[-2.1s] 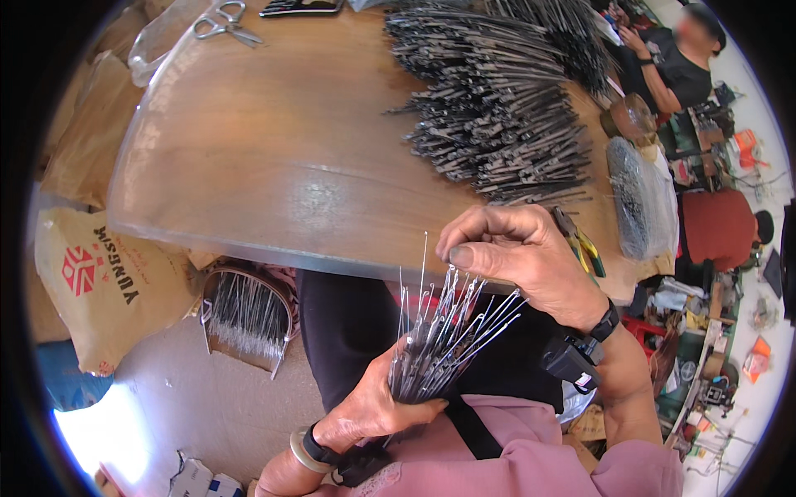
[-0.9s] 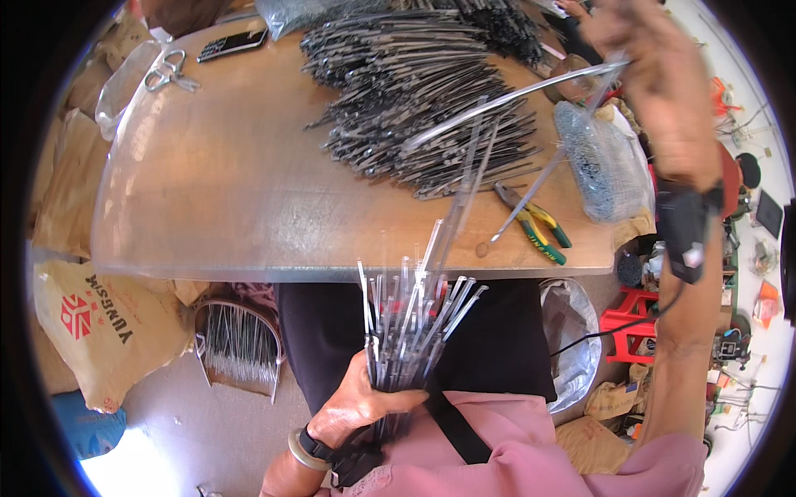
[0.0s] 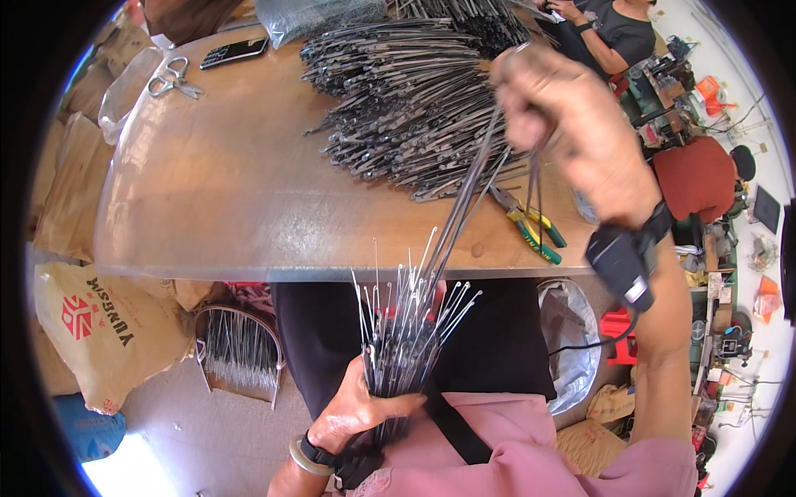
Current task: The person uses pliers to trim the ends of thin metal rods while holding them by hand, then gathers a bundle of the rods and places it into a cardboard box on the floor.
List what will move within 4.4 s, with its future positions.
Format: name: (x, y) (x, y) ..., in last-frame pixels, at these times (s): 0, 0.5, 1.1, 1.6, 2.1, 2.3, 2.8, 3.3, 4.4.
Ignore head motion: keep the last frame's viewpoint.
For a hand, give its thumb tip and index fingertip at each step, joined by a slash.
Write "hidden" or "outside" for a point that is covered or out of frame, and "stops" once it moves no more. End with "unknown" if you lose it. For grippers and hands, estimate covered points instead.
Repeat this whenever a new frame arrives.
bundle of thin metal rods: (398, 354) (407, 368) (411, 366) (403, 367) (379, 355) (371, 351) (362, 339) (319, 331) (411, 381)
small bunch of hinged metal rods: (529, 168) (601, 212) (463, 272) (496, 231) (634, 170) (590, 232) (539, 212) (547, 204) (442, 390)
hinged metal rod with wire: (479, 201) (479, 201) (479, 201) (479, 201) (479, 201) (479, 201) (474, 201) (478, 199) (378, 383)
left hand: (425, 401)/(420, 362) (424, 421)/(429, 369) (430, 417)/(433, 366) (428, 428)/(430, 369) (413, 402)/(408, 362) (404, 396)/(399, 356) (395, 381)/(390, 340) (349, 381)/(347, 304) (417, 387)/(445, 348)
right hand: (514, 66)/(495, 83) (533, 126)/(520, 141) (418, 218)/(425, 215) (459, 119)/(454, 132) (689, 58)/(673, 56) (587, 112)/(600, 141) (523, 127)/(528, 136) (541, 101)/(545, 111) (368, 278)/(371, 276)

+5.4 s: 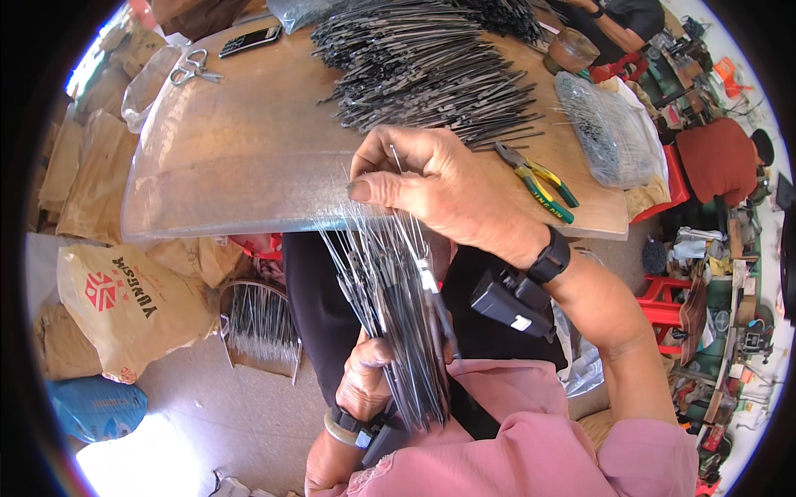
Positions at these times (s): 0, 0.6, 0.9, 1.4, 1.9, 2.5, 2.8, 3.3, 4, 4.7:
bundle of thin metal rods: (400, 323) (389, 316) (333, 277) (229, 112) (248, 130) (241, 162) (210, 298) (186, 333) (280, 332) (279, 323)
small bunch of hinged metal rods: (420, 280) (399, 307) hidden hidden hidden hidden hidden hidden hidden hidden
left hand: (382, 347)/(432, 304) (398, 330)/(423, 306) (376, 298)/(366, 263) (290, 109)/(262, 85) (309, 122)/(278, 99) (306, 150)/(282, 137) (248, 260)/(228, 246) (180, 352)/(178, 346) (296, 364)/(287, 361) (256, 321)/(233, 315)
right hand: (353, 197)/(361, 190) (334, 195)/(370, 121) (383, 376)/(383, 245) (281, 178)/(254, 90) (279, 202)/(275, 107) (300, 207)/(296, 120) (288, 289)/(236, 220) (215, 327)/(187, 310) (278, 305)/(262, 312) (246, 299)/(241, 301)

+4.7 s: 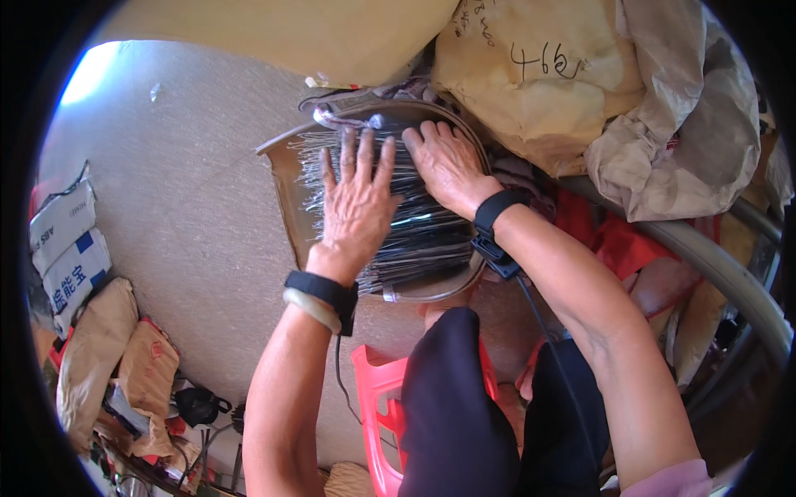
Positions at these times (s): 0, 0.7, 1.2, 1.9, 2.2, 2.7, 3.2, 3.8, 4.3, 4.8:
hinged metal rod: hidden hidden hidden hidden hidden hidden hidden (624, 492) outside outside
left hand: (392, 198)/(389, 142) (394, 184)/(389, 132) (389, 200)/(370, 124) outside outside (628, 491)/(639, 487) (628, 487)/(632, 485) outside outside outside
right hand: (428, 156)/(417, 141) (404, 216)/(404, 140) (517, 355)/(535, 312) outside outside outside outside outside outside outside

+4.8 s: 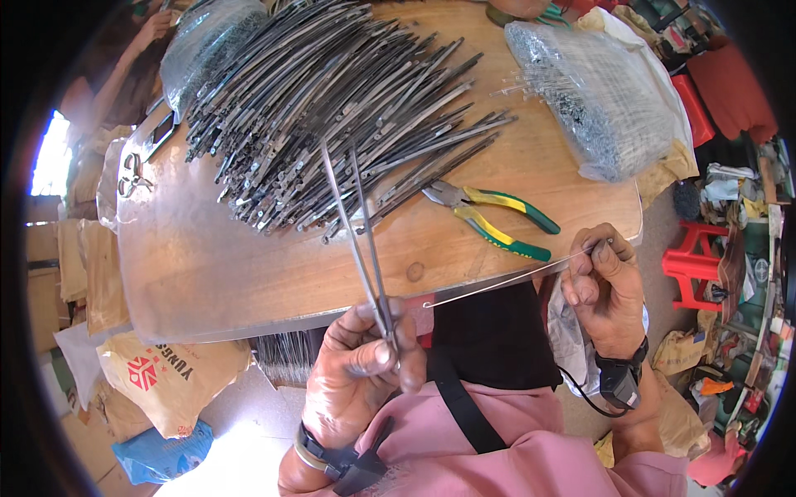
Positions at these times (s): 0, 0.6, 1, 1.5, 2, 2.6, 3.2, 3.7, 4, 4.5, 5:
yellow and green pliers: (485, 214) (485, 214) (485, 214) (485, 214) (485, 214) (487, 215) (530, 288) (504, 326) (443, 315) (519, 95) (601, 50)
hinged metal rod: (361, 248) (393, 305) (418, 274) (426, 289) (439, 290) (393, 301) (455, 305) (463, 294) (384, 282) (209, 251) (209, 251)
hinged metal rod: (429, 178) (429, 178) (429, 178) (429, 178) (429, 178) (429, 178) (429, 178) (429, 178) (429, 178) (429, 178) (500, 208)
thin hooked wire: (504, 281) (490, 317) (473, 313) (472, 333) (468, 332) (435, 281) (466, 277) (473, 270) (385, 257) (195, 247) (195, 247)
left hand: (382, 350)/(388, 297) (420, 348)/(418, 334) (426, 347)/(427, 340) (431, 357)/(432, 348) (425, 363)/(436, 344) (418, 319)/(427, 327) (439, 323)/(446, 313) (434, 323)/(443, 316) (369, 319)/(377, 317) (459, 308)/(446, 267) (451, 264)/(445, 262)
right hand: (605, 244)/(585, 242) (540, 299)/(537, 295) (505, 301)/(505, 294) (508, 322)/(511, 313) (502, 314)/(498, 304) (501, 260)/(512, 215) (517, 347)/(525, 323) (510, 360)/(505, 325) (474, 350)/(476, 313) (564, 122)/(559, 106) (594, 106)/(600, 88)

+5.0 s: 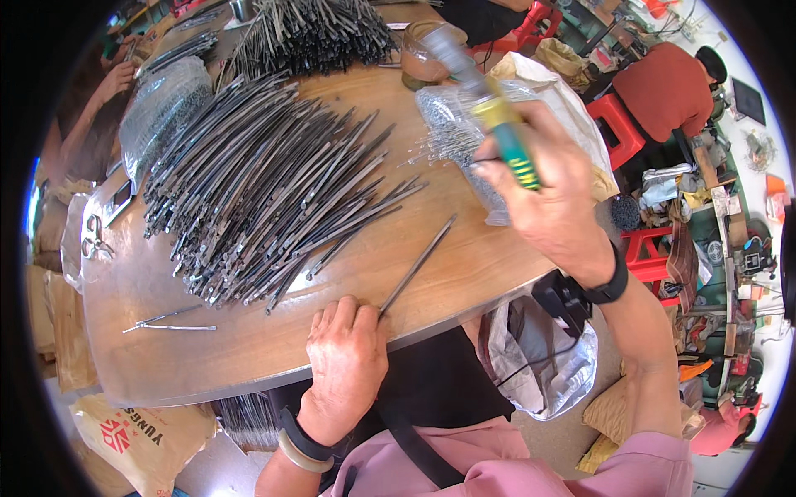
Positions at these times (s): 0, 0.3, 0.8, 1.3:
yellow and green pliers: (491, 109) (558, 131) (573, 246) (532, 248)
hinged metal rod: (413, 271) (409, 275) (329, 308) (312, 340)
left hand: (380, 324)/(373, 324) (355, 328)/(355, 318) (312, 393)/(311, 362) (361, 396)/(363, 370)
right hand: (487, 165)/(490, 148) (562, 169)/(570, 149) (580, 257)/(569, 246) (512, 300)/(511, 284)

